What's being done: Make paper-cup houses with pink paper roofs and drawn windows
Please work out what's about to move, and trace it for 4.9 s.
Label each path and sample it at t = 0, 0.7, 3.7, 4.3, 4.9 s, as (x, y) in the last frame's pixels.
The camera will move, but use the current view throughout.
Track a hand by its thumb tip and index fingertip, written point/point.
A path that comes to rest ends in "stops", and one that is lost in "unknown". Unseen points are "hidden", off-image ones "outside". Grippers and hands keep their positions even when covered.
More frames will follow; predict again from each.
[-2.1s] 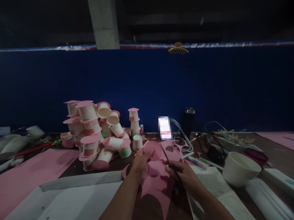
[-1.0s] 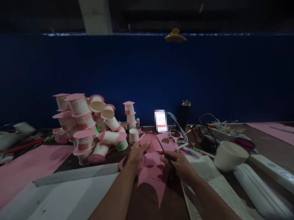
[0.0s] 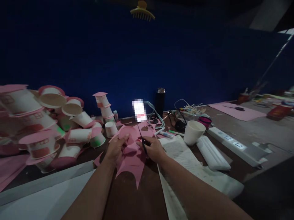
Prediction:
left hand: (130, 135)/(127, 138) (129, 134)/(125, 140) (128, 133)/(129, 133) stops

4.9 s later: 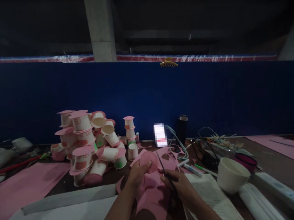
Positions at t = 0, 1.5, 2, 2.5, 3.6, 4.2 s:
pink paper circle: (149, 162) (152, 161) hidden hidden (146, 155) (148, 155)
left hand: (152, 161)/(151, 158) (156, 163)/(152, 164) unknown
right hand: (160, 179)/(158, 172) (163, 172)/(161, 169) (162, 173)/(160, 170) (166, 172)/(165, 168) (161, 176)/(159, 173) (162, 175)/(160, 171)

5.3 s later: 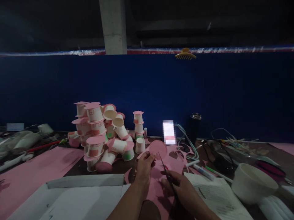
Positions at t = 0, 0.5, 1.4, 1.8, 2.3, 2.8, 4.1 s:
pink paper circle: (158, 150) (160, 151) (160, 152) (160, 152) (160, 153) (154, 150) (173, 163)
left hand: (156, 153)/(154, 155) (158, 153)/(156, 156) (158, 154)/(155, 157) (158, 154)/(155, 158) (158, 154)/(155, 158) (153, 152)/(151, 156) (169, 163)/(165, 167)
right hand: (162, 180)/(160, 174) (163, 178)/(161, 172) (163, 179)/(161, 174) (163, 178)/(161, 176) (162, 178)/(161, 179) (165, 182)/(172, 181) (174, 188)/(175, 186)

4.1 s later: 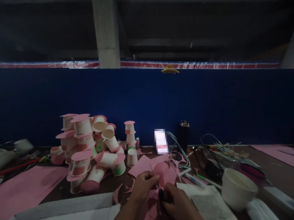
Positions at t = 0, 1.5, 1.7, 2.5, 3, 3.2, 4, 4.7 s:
black-handled scissors: (161, 191) (166, 186) stops
pink paper circle: (164, 174) (172, 186) (172, 183) (172, 182) (166, 180) (161, 176) (157, 168) (152, 198)
white and blue glue stick: (197, 182) hidden hidden (185, 169) (184, 170) (183, 170) (180, 171) (165, 196)
left hand: (160, 175)/(157, 180) (166, 187)/(168, 190) (166, 186)/(168, 190) (165, 184)/(168, 188) (162, 182)/(166, 185) (160, 183)/(164, 183) (154, 173)/(153, 182) (153, 203)/(151, 199)

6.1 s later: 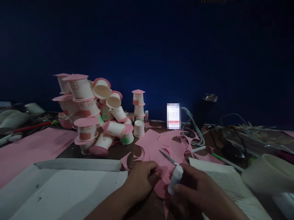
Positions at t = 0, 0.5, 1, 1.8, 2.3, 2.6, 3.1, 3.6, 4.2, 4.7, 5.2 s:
white and blue glue stick: (175, 180) (174, 182) (172, 190) (175, 186) (185, 182) (183, 192) (177, 189) (176, 193) (183, 179) (170, 183) (178, 179)
left hand: (160, 173)/(160, 179) (161, 178)/(164, 183) (160, 178)/(162, 182) (160, 178)/(162, 183) (159, 178)/(161, 182) (161, 178)/(161, 184) (160, 178)/(161, 183) (160, 178)/(161, 185) stops
right hand: (174, 187)/(173, 181) (175, 192)/(171, 190) (176, 198)/(169, 197) (173, 191)/(167, 185) (189, 193)/(189, 185) (184, 198)/(178, 190) (177, 189)/(176, 192) (175, 194)/(176, 197) (177, 179)/(183, 186) (169, 184)/(170, 189) (172, 178)/(176, 183)

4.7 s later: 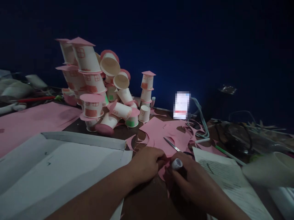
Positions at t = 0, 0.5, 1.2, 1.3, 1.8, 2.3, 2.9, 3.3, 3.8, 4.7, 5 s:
white and blue glue stick: (175, 166) (185, 163) (183, 161) (178, 163) (179, 168) (185, 166) (176, 166) (191, 166) (177, 163) (174, 163) (197, 156)
right hand: (174, 166)/(174, 171) (179, 162)/(182, 167) (175, 161)/(177, 164) (173, 162)/(175, 166) (176, 166)/(179, 171) (180, 165)/(182, 167) (172, 167)/(174, 171) (183, 163)/(185, 166) (173, 166)/(176, 171) (171, 165)/(169, 167) (185, 153)/(187, 157)

